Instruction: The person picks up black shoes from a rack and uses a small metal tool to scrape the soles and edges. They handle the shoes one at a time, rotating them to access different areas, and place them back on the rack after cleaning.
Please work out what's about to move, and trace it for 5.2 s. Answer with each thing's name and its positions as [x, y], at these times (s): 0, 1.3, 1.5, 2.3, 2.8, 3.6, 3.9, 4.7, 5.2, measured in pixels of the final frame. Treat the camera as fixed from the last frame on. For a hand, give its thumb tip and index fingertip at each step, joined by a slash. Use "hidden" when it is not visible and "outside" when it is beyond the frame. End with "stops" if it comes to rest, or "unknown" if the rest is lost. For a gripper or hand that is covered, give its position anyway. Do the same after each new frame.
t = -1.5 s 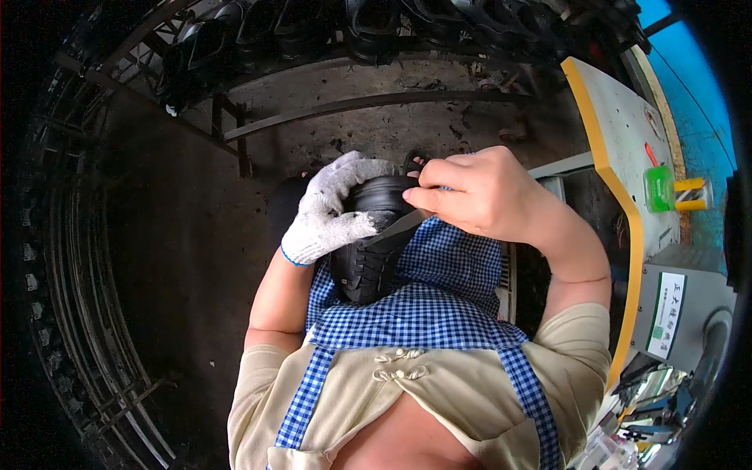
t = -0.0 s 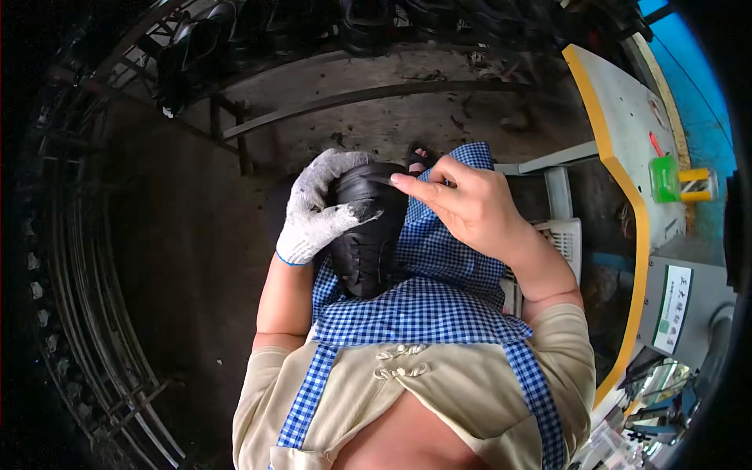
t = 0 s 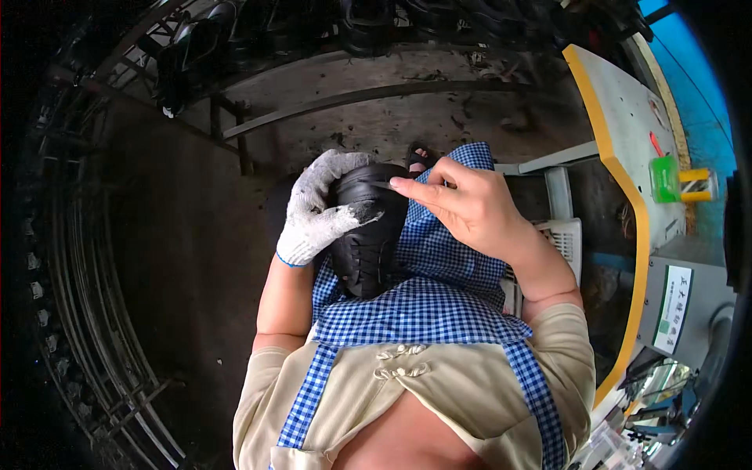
small metal scraper with yellow handle: [402, 187] [459, 179] [473, 164] [522, 109] [578, 93] outside outside [459, 172] [501, 113]
black leather shoe: [368, 231] [323, 180] [349, 164] [412, 124] [546, 23] outside stops
black leather shoe: hidden hidden hidden hidden outside outside outside [401, 159] [381, 154]
left hand: [376, 212]/[367, 166] [252, 148]/[267, 122] [242, 137]/[261, 122] [325, 175]/[346, 147] [393, 189]/[392, 149] [376, 193]/[379, 176] [374, 196]/[377, 181] [396, 183]/[401, 159] [385, 179]/[389, 157]
right hand: [426, 196]/[401, 181] [429, 205]/[431, 140] [415, 229]/[427, 152] [480, 127]/[478, 112] [529, 84]/[540, 68] outside outside [414, 178]/[422, 134] [451, 136]/[448, 134]

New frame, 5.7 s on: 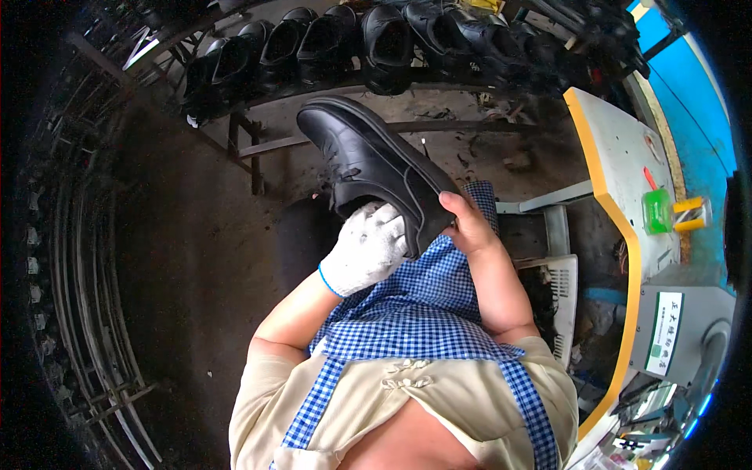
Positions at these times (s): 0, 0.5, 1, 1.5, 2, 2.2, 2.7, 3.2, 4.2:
small metal scraper with yellow handle: [428, 156] [418, 176] [403, 206] [408, 210] [430, 211] [440, 213] [434, 217] [432, 221] [424, 212]
black leather shoe: [378, 170] [364, 201] [370, 254] [373, 258] [378, 257] [380, 259] stops
left hand: [406, 256]/[414, 234] [316, 179]/[292, 147] [378, 234]/[368, 181] [385, 240]/[374, 191] [389, 242]/[377, 193] [395, 247]/[384, 195] [413, 248]/[402, 204] [411, 246]/[400, 204] [404, 246]/[392, 204]
right hand: [443, 196]/[423, 181] [446, 206]/[417, 204] [429, 220]/[406, 204] [432, 222]/[409, 209] [461, 223]/[440, 211] [471, 223]/[444, 213] [471, 224]/[446, 216] [467, 228]/[441, 221] [444, 223]/[423, 211]

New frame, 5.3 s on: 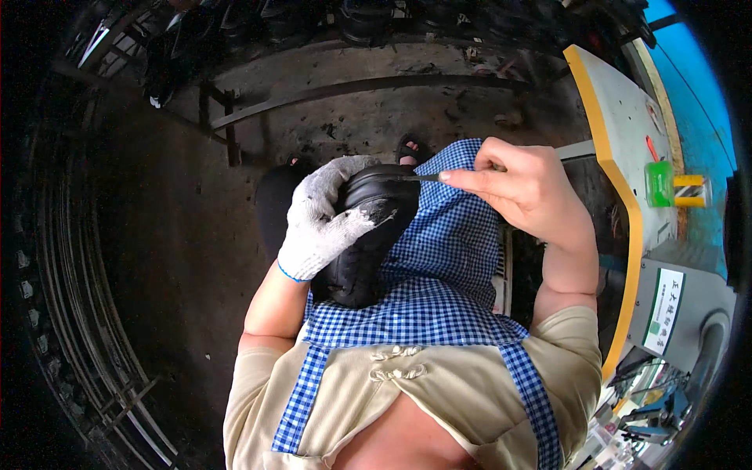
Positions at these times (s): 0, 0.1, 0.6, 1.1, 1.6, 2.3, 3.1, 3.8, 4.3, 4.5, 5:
small metal scraper with yellow handle: [432, 177] [434, 179] [425, 156] [462, 142] [497, 130] hidden hidden hidden [458, 66] [404, 122] [353, 91]
black leather shoe: [367, 236] [366, 236] [347, 216] [347, 170] [392, 135] outside outside stops
black leather shoe: hidden hidden hidden hidden hidden outside hidden [347, 121] [339, 110] [329, 101] [279, 103]
left hand: [385, 219]/[373, 170] [383, 218]/[372, 168] [339, 183]/[330, 140] [257, 132]/[281, 117] [280, 147]/[301, 142] [316, 156]/[325, 147] [312, 139]/[319, 128] [343, 127]/[351, 108] [341, 134]/[347, 109] [305, 117]/[334, 104] [318, 143]/[309, 101]
right hand: [474, 188]/[450, 177] [473, 192]/[450, 179] [440, 174]/[432, 150] [414, 242]/[430, 165] [461, 157]/[457, 144] outside outside [367, 146]/[376, 83] [413, 83]/[408, 86] [372, 125]/[384, 100] [385, 130]/[364, 97]

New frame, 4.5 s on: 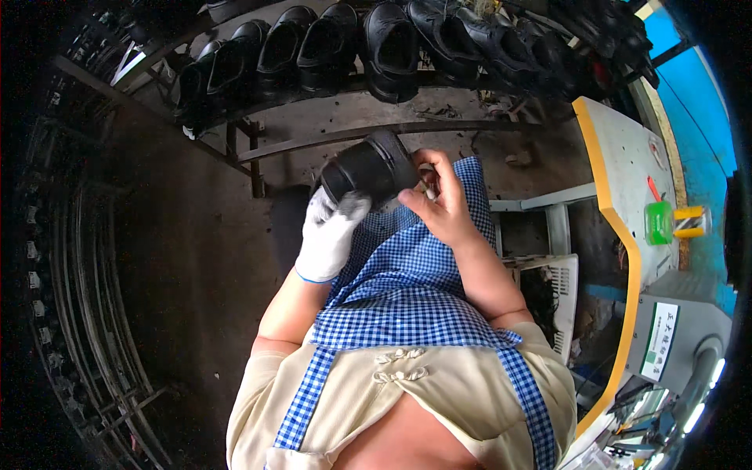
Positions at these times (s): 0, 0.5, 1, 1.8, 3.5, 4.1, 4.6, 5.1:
small metal scraper with yellow handle: [428, 186] [387, 161] [370, 144] [429, 102] [401, 151] [410, 159] [387, 173] [359, 191]
black leather shoe: [368, 172] [321, 166] [312, 171] [327, 174] [331, 172] [339, 178] [337, 168] [331, 129]
left hand: [346, 183]/[369, 170] [351, 199]/[345, 163] [356, 197]/[344, 165] [357, 203]/[351, 173] [350, 193]/[351, 172] [386, 260]/[390, 235] [330, 174]/[340, 157] [350, 202]/[340, 177]
right hand: [400, 188]/[411, 164] [413, 196]/[397, 169] [391, 186]/[379, 154] [412, 125]/[419, 125] [387, 165]/[387, 139] [405, 206]/[396, 169] [402, 189]/[407, 166] [380, 187]/[380, 172]

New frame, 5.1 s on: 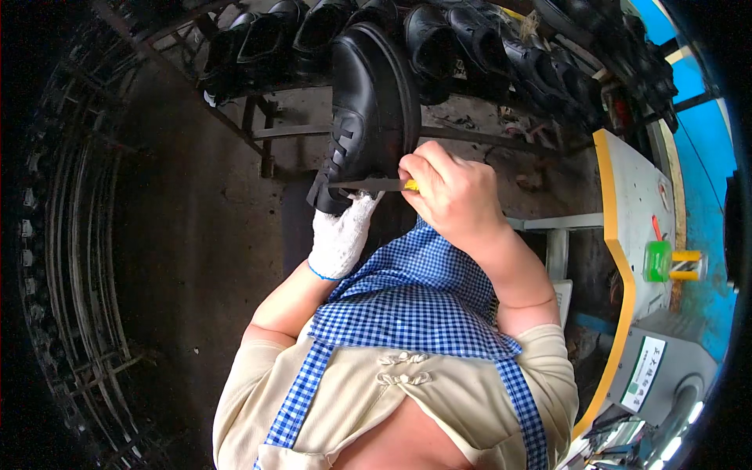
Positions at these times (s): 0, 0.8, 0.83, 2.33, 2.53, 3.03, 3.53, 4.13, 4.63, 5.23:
small metal scraper with yellow handle: [385, 184] [392, 189] [392, 189] [432, 228] [469, 193] [484, 170] [532, 158] [437, 195] [414, 183] [413, 189]
black leather shoe: [370, 117] [377, 119] [379, 118] [386, 161] [391, 157] [418, 155] [407, 162] [385, 209] [379, 223] [379, 226]
left hand: [374, 194]/[367, 167] [376, 196]/[373, 171] [378, 197]/[373, 172] [377, 173]/[379, 151] [382, 173]/[382, 150] [394, 199]/[408, 179] [404, 202]/[409, 165] [385, 200]/[383, 137] [387, 208]/[383, 153] [390, 210]/[386, 158]
right hand: [407, 184]/[411, 169] [413, 183]/[415, 174] [413, 182]/[416, 174] [427, 225]/[437, 216] [437, 192]/[449, 188] [453, 165]/[467, 126] [483, 179]/[490, 152] [403, 204]/[408, 164] [442, 200]/[422, 181] [441, 203]/[421, 185]

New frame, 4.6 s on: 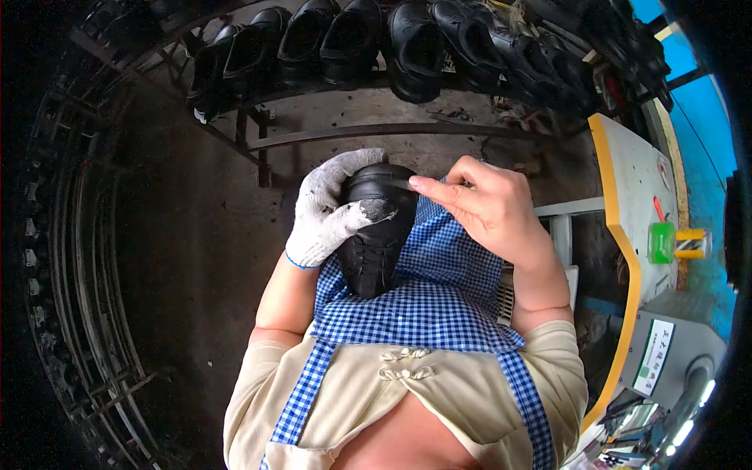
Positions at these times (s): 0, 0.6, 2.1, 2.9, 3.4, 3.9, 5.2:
small metal scraper with yellow handle: [409, 186] [408, 192] hidden [446, 188] [440, 135] hidden [452, 181]
black leather shoe: [376, 230] [377, 233] [452, 93] outside stops
black leather shoe: outside outside outside [387, 43] [397, 182] [367, 155] [328, 195]
left hand: [384, 214]/[376, 158] [386, 215]/[379, 162] outside [411, 170]/[369, 108] [371, 187]/[378, 163] [409, 245]/[415, 223] [298, 154]/[286, 124]
right hand: [438, 200]/[416, 183] [438, 203]/[416, 187] [480, 167]/[439, 146] [401, 198]/[446, 110] [429, 179]/[430, 129] [443, 184]/[421, 177] [421, 191]/[417, 151]

